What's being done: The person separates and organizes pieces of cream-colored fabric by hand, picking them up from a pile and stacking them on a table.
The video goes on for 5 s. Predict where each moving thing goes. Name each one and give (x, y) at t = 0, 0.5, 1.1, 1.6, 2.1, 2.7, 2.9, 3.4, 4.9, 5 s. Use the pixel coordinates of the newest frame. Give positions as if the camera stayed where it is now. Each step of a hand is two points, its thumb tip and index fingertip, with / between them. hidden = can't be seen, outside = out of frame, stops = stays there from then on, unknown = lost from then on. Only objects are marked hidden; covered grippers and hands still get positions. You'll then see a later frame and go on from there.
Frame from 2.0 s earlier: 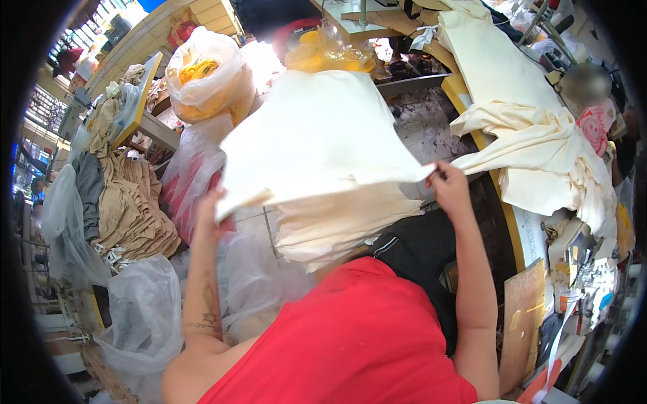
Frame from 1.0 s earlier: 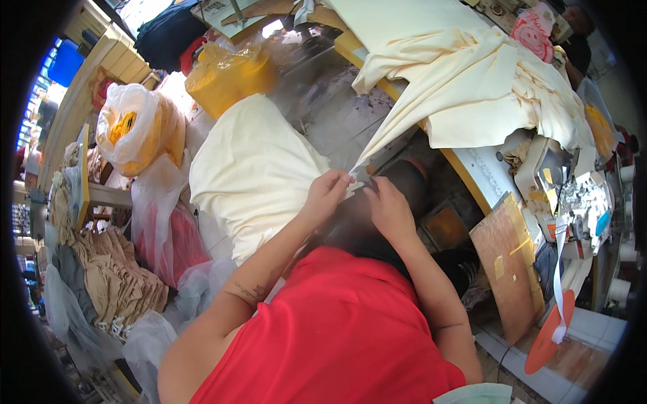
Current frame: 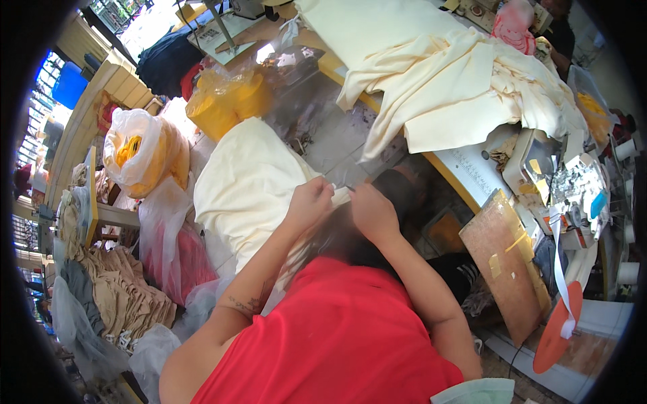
black thread snips: (351, 189) (434, 198) (421, 135) (334, 46) (353, 160) (378, 189) (374, 203) (342, 187) (419, 124) (427, 106)
cream fabric piece: (440, 91) (423, 87) (184, 247) (202, 175) (223, 180) (252, 188) (252, 189) (250, 186) hidden hidden
cream fabric piece: hidden hidden hidden (444, 97) (444, 97) (444, 97) (444, 97) (444, 97) (161, 246) (155, 242)
left hand: (333, 188)/(330, 194) (329, 109)/(334, 109) (57, 239)/(61, 217) (94, 147)/(98, 137) (195, 253)/(196, 257) (348, 179)/(347, 178) (337, 189)/(340, 194) (335, 193)/(336, 202) (67, 223)/(72, 206) (72, 216)/(78, 202)
right hand: (351, 196)/(358, 198) (428, 188)/(432, 177) (398, 143)/(393, 126) (311, 50)/(312, 58) (351, 162)/(351, 158) (377, 191)/(380, 183) (369, 205)/(376, 202) (343, 196)/(349, 196) (363, 150)/(355, 137) (398, 118)/(381, 102)

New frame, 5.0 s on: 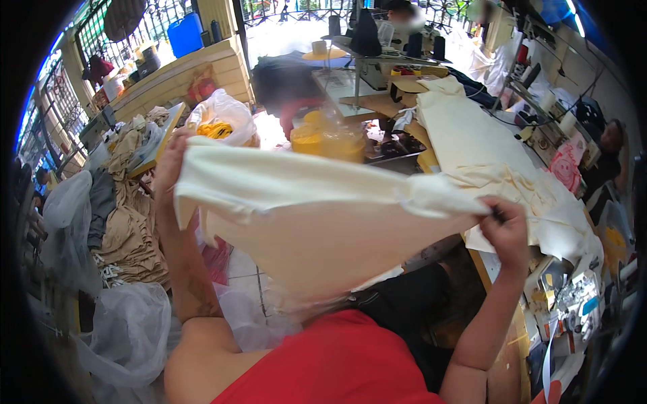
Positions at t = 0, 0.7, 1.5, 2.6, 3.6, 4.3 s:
black thread snips: (496, 214) (406, 237) (413, 273) (403, 258) (483, 233) (491, 250)
cream fabric piece: (318, 214) (301, 194) (333, 222) (332, 215) (332, 221) (332, 221)
left hand: (182, 138)/(194, 133) (234, 242)/(242, 230) (402, 247)/(405, 253) (424, 248)/(419, 249) (420, 255)/(434, 251) (460, 238)/(469, 227)
right hand: (478, 217)/(472, 204) (402, 238)/(395, 229) (407, 272)/(414, 269) (399, 263)/(405, 267) (482, 234)/(484, 240) (487, 250)/(487, 258)

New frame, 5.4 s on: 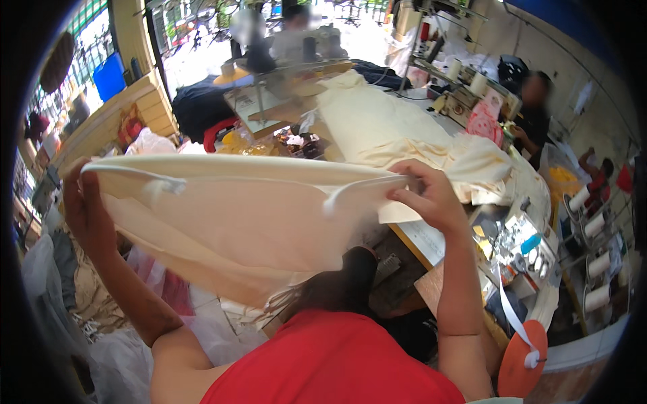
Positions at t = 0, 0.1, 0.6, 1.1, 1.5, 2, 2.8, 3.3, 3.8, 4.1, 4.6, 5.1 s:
black thread snips: (416, 186) (410, 159) (333, 175) (349, 230) (356, 257) (340, 251) (332, 238) (452, 190) (443, 193) (343, 137) (330, 232) (353, 256)
cream fabric piece: (243, 217) (236, 214) (225, 192) (253, 241) (242, 242) (252, 234) (262, 222) (267, 223) (267, 223) hidden hidden hidden
cream fabric piece: hidden hidden hidden (399, 186) (399, 186) (399, 186) (399, 186) (409, 182) (273, 204) (245, 201) (238, 223) (256, 224)
left hand: (88, 171)/(87, 161) (128, 165)/(130, 157) (142, 227)/(145, 224) (260, 286)/(259, 287) (337, 234)/(338, 237) (322, 241)/(323, 243) (323, 239)/(321, 242) (351, 203)/(355, 207) (119, 203)/(126, 194) (142, 171)/(145, 168) (187, 288)/(190, 290) (316, 229)/(318, 228)
right hand: (394, 195)/(392, 175) (383, 163)/(383, 158) (321, 177)/(316, 173) (333, 257)/(325, 249) (351, 259)/(353, 254) (334, 249)/(339, 249) (332, 242)/(339, 245) (448, 193)/(447, 183) (418, 195)/(416, 188) (331, 132)/(329, 131) (326, 232)/(321, 227) (344, 253)/(353, 252)

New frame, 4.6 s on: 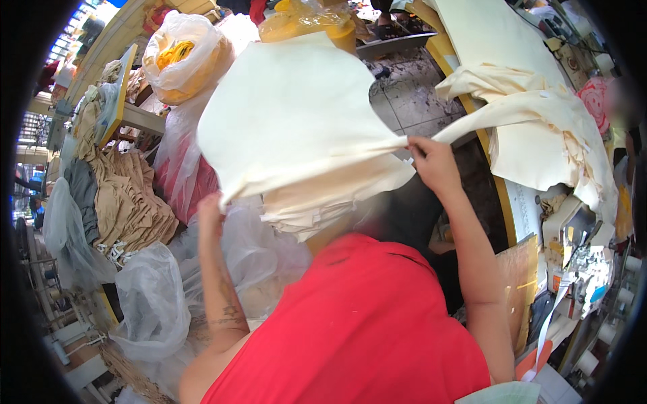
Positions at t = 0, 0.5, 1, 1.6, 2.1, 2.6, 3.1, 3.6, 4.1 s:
black thread snips: (420, 150) (437, 188) (421, 160) (498, 227) (559, 193) outside (429, 155) (440, 177) (422, 155)
cream fabric piece: (293, 116) (321, 124) (334, 127) (358, 124) (358, 124) hidden hidden hidden hidden
cream fabric piece: (536, 136) (536, 136) (536, 136) (543, 149) (461, 142) (319, 61) (306, 109) (316, 129) (315, 128)
left hand: (219, 191)/(222, 194) (399, 138)/(400, 135) (413, 159)/(407, 164) (469, 136)/(465, 128) (135, 144)/(140, 134) (150, 41)/(150, 33) (232, 201)/(234, 192) (410, 131)/(408, 121) (411, 154)/(409, 163)
right hand: (415, 150)/(409, 140) (429, 183)/(438, 181) (418, 165)/(425, 170) (495, 209)/(499, 204) (543, 174)/(543, 171) outside (424, 151)/(421, 141) (435, 177)/(441, 174) (421, 160)/(428, 166)

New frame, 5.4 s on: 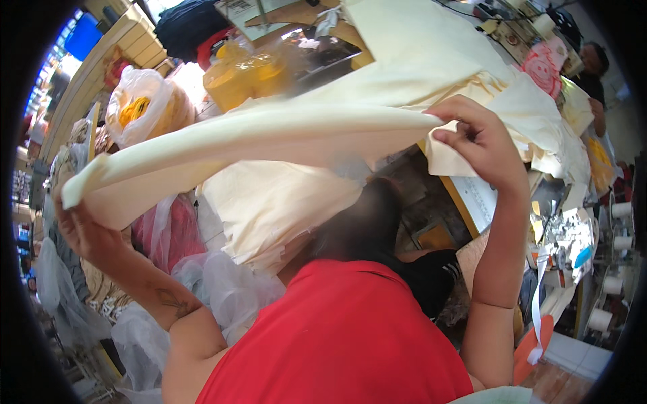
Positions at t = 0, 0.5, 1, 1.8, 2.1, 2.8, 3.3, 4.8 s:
black thread snips: (467, 131) (355, 3) (363, 93) (366, 186) (347, 170) (426, 224) (484, 147) (361, 191)
cream fabric piece: (258, 141) (229, 119) (262, 155) (260, 167) (256, 165) (261, 160) (261, 160) hidden
cream fabric piece: hidden hidden (461, 123) (461, 123) (461, 123) (467, 120) (401, 199) (251, 181)
left hand: (73, 198)/(73, 180) (75, 136)/(75, 126) (248, 221)/(245, 216) (339, 169)/(342, 176) (341, 173)/(340, 180) (374, 133)/(381, 135) (115, 224)/(99, 187) (257, 206)/(250, 201)
right hand: (440, 131)/(434, 119) (320, 17)/(319, 9) (351, 199)/(342, 192) (363, 189)/(372, 188) (348, 177)/(355, 179) (416, 215)/(426, 209) (476, 146)/(475, 120) (367, 210)/(353, 189)

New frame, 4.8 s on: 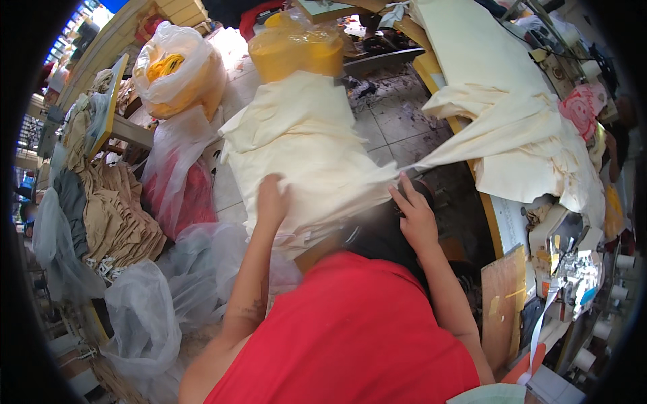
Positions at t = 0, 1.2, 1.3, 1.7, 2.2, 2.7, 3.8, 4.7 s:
black thread snips: (402, 192) (435, 223) (444, 227) (521, 195) (493, 171) (471, 88) (421, 205) (395, 180)
cream fabric piece: (308, 162) (398, 158) (394, 153) (394, 153) (394, 153) hidden hidden hidden
cream fabric piece: (516, 136) (516, 136) (516, 136) (487, 159) (344, 188) (302, 148) (313, 142) (324, 146)
left hand: (288, 186)/(281, 179) (418, 175)/(412, 157) (438, 170)/(433, 144) (380, 151)/(367, 171) (145, 183)/(96, 194) (145, 120)/(149, 104) (397, 161)/(398, 165) (385, 181)/(381, 185)
right hand: (403, 211)/(395, 188) (429, 217)/(435, 219) (438, 220)/(444, 221) (518, 195)/(522, 173) (475, 169)/(493, 139) (455, 102)/(454, 100) (411, 201)/(418, 199) (396, 186)/(402, 192)

